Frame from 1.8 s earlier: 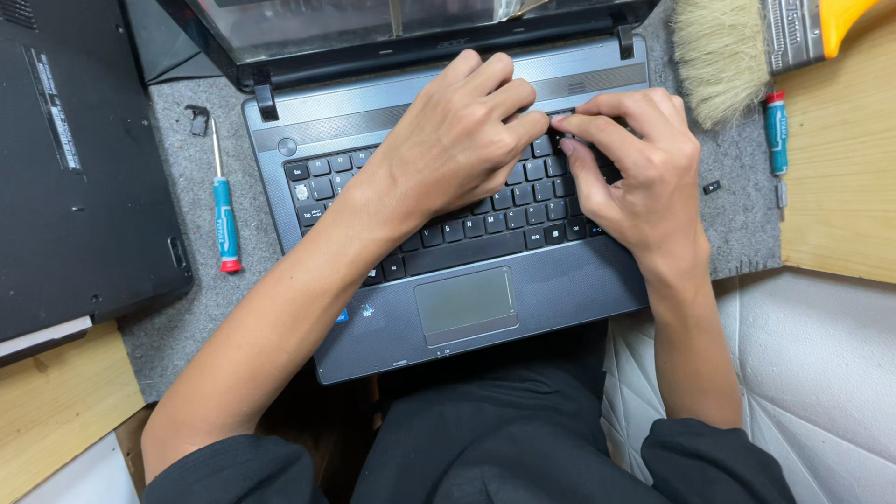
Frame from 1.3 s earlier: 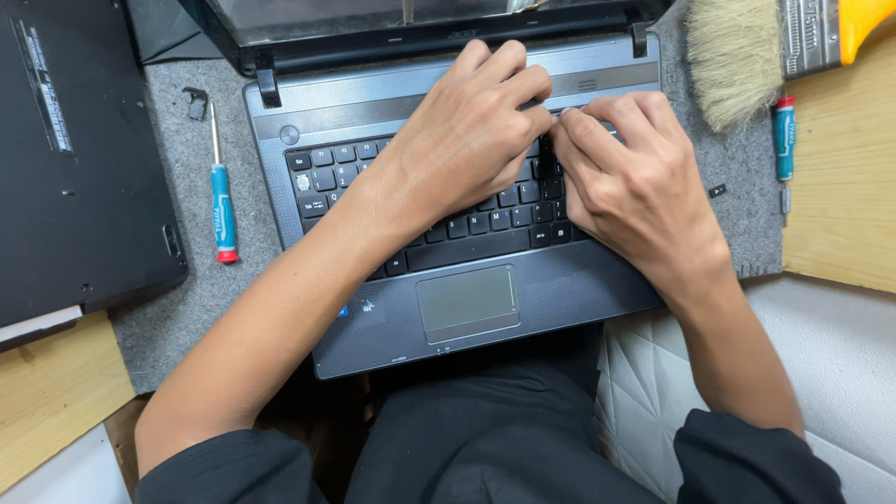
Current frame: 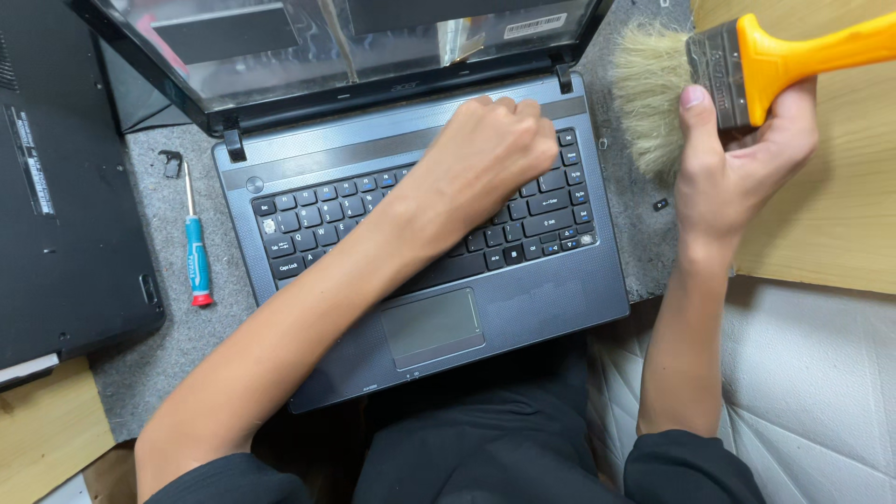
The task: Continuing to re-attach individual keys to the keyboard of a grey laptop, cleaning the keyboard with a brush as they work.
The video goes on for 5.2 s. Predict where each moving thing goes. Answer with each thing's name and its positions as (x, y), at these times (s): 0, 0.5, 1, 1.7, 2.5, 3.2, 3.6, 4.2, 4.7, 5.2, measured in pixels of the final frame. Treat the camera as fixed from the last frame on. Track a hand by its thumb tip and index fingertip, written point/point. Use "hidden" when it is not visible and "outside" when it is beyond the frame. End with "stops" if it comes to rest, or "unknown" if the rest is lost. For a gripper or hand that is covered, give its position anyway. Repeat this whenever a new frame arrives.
yellow-handled paintbrush: (742, 70) (599, 98) (723, 40) (706, 52) stops
small black keycap: hidden (476, 115) (492, 131) (480, 145) hidden hidden hidden hidden hidden hidden
left hand: (502, 140)/(516, 163) (470, 140)/(460, 128) (477, 155)/(475, 149) (488, 158)/(517, 117) (476, 144)/(487, 148) (493, 157)/(491, 162) (481, 157)/(482, 168) (481, 157)/(479, 170) (490, 161)/(483, 168) (499, 148)/(492, 168)
right hand: (696, 91)/(739, 93) (569, 126)/(612, 113) (681, 68)/(721, 45) (513, 149)/(510, 148) (521, 150)/(518, 160) (525, 157)/(517, 155) (529, 161)/(518, 156) (531, 160)/(519, 155) (535, 161)/(519, 155) (540, 166)/(532, 177)

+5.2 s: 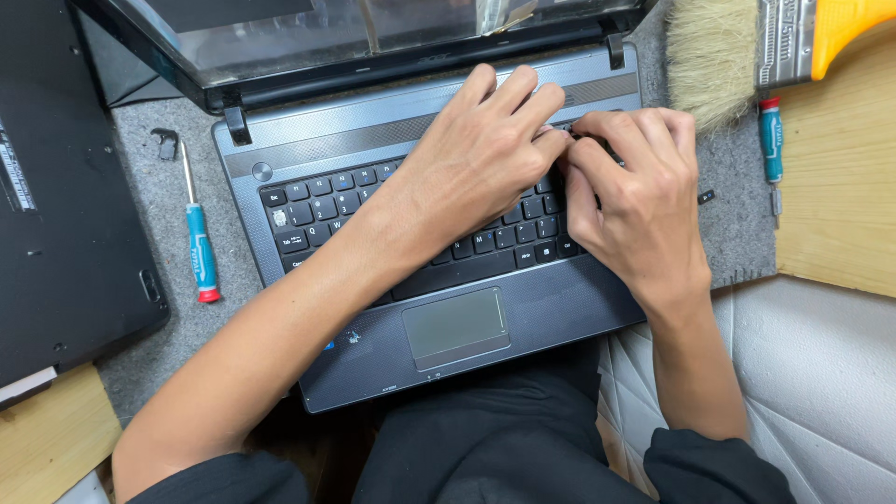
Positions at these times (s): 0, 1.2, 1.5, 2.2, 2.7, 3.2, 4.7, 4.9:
yellow-handled paintbrush: (813, 35) (811, 47) (775, 56) (775, 67) (778, 65) (800, 73) (807, 48) (807, 48)
left hand: (540, 135)/(531, 158) (578, 142)/(576, 165) (568, 137)/(576, 164) (581, 139)/(584, 166) (580, 136)/(585, 168) (563, 74)/(565, 81) (602, 111)/(571, 113) (603, 115)/(567, 124)
right hand: (588, 159)/(578, 172) (761, 40)/(805, 61) (732, 61)/(796, 44) (731, 59)/(781, 84) (734, 66)/(806, 56) (744, 108)/(878, 36) (591, 120)/(597, 104) (590, 111)/(597, 121)

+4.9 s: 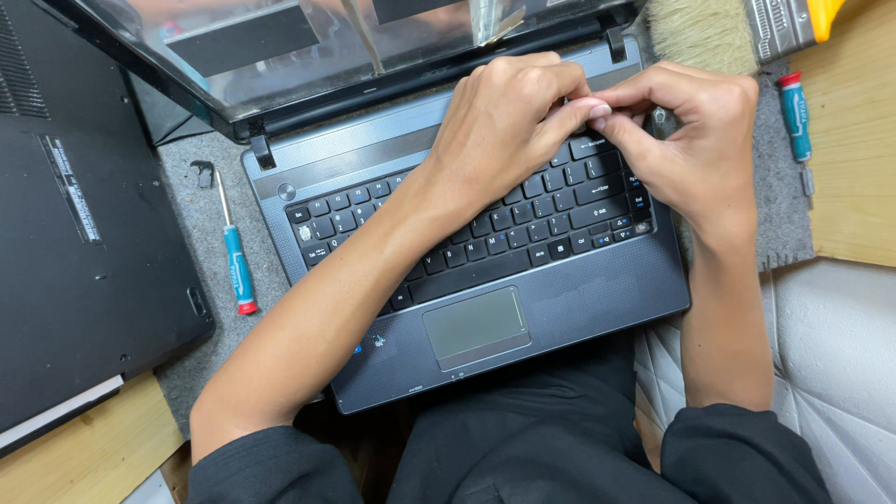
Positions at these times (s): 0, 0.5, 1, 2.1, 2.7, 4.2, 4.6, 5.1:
yellow-handled paintbrush: (808, 20) (808, 20) (808, 20) (844, 41) (669, 99) (814, 31) stops
left hand: (602, 110)/(569, 121) (595, 92)/(550, 125) (566, 108)/(575, 102) (593, 109)/(603, 142) (578, 65)/(580, 53) (589, 50)/(580, 51) (597, 58)/(589, 57) (604, 109)/(595, 107)
right hand: (591, 106)/(598, 115) (612, 126)/(583, 127) (617, 132)/(590, 145) (781, 32)/(851, 18) (619, 137)/(691, 71) (576, 156)/(579, 133) (582, 168)/(579, 141) (632, 110)/(632, 113)

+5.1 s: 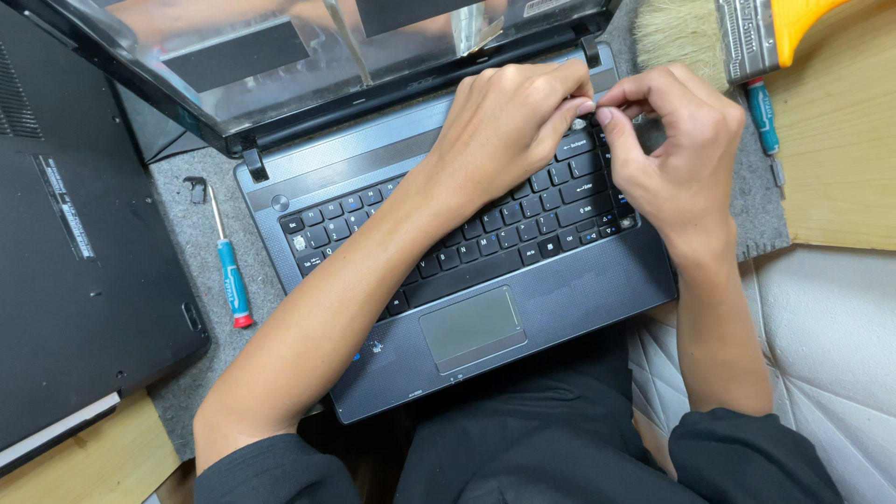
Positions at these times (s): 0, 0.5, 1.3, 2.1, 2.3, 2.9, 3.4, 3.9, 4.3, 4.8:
left hand: (585, 111)/(576, 110) (586, 91)/(569, 103) (578, 94)/(569, 103) (579, 100)/(570, 107) (578, 101)/(570, 107) (575, 104)/(570, 105) (575, 105)/(569, 108) (567, 123)/(574, 119) (554, 121)/(573, 126) (555, 127)/(573, 125)
right hand: (611, 112)/(611, 114) (598, 114)/(598, 125) (611, 124)/(584, 122) (586, 135)/(603, 151) (588, 133)/(593, 147) (593, 135)/(584, 134) (599, 125)/(585, 131) (599, 117)/(592, 131) (608, 111)/(588, 124) (608, 118)/(589, 128)

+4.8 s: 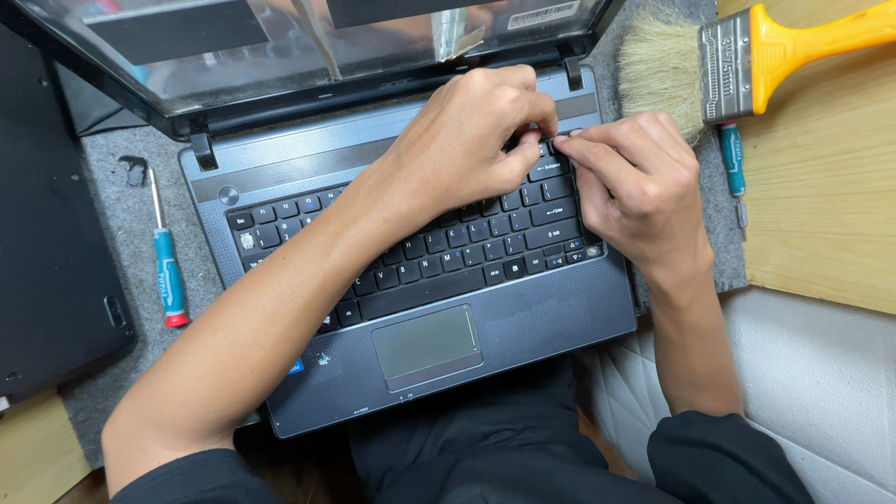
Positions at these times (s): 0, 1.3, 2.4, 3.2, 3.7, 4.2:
yellow-handled paintbrush: (752, 60) (752, 60) (752, 60) (753, 70) (747, 76) (702, 101)
left hand: (528, 145)/(548, 146) (524, 148)/(545, 156) (551, 150)/(544, 160) (606, 141)/(603, 174) (592, 129)/(600, 140) (579, 103)/(552, 107)
right hand: (583, 143)/(563, 151) (569, 164)/(573, 177) (653, 154)/(623, 141) (744, 102)/(853, 72) (694, 113)/(759, 101) (641, 145)/(705, 84)

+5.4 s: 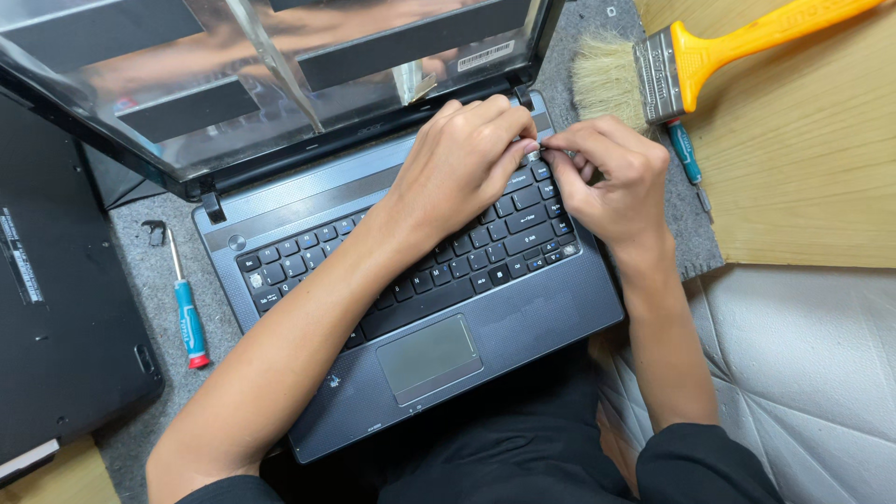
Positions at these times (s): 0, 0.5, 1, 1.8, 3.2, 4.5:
left hand: (534, 149)/(526, 152) (523, 160)/(518, 165) (510, 167)/(525, 168) (511, 164)/(519, 168) (506, 171)/(529, 137) (260, 296)/(273, 301)
right hand: (556, 153)/(551, 153) (551, 150)/(538, 154) (553, 154)/(542, 156) (557, 157)/(540, 153) (571, 144)/(564, 149) (649, 107)/(667, 125)

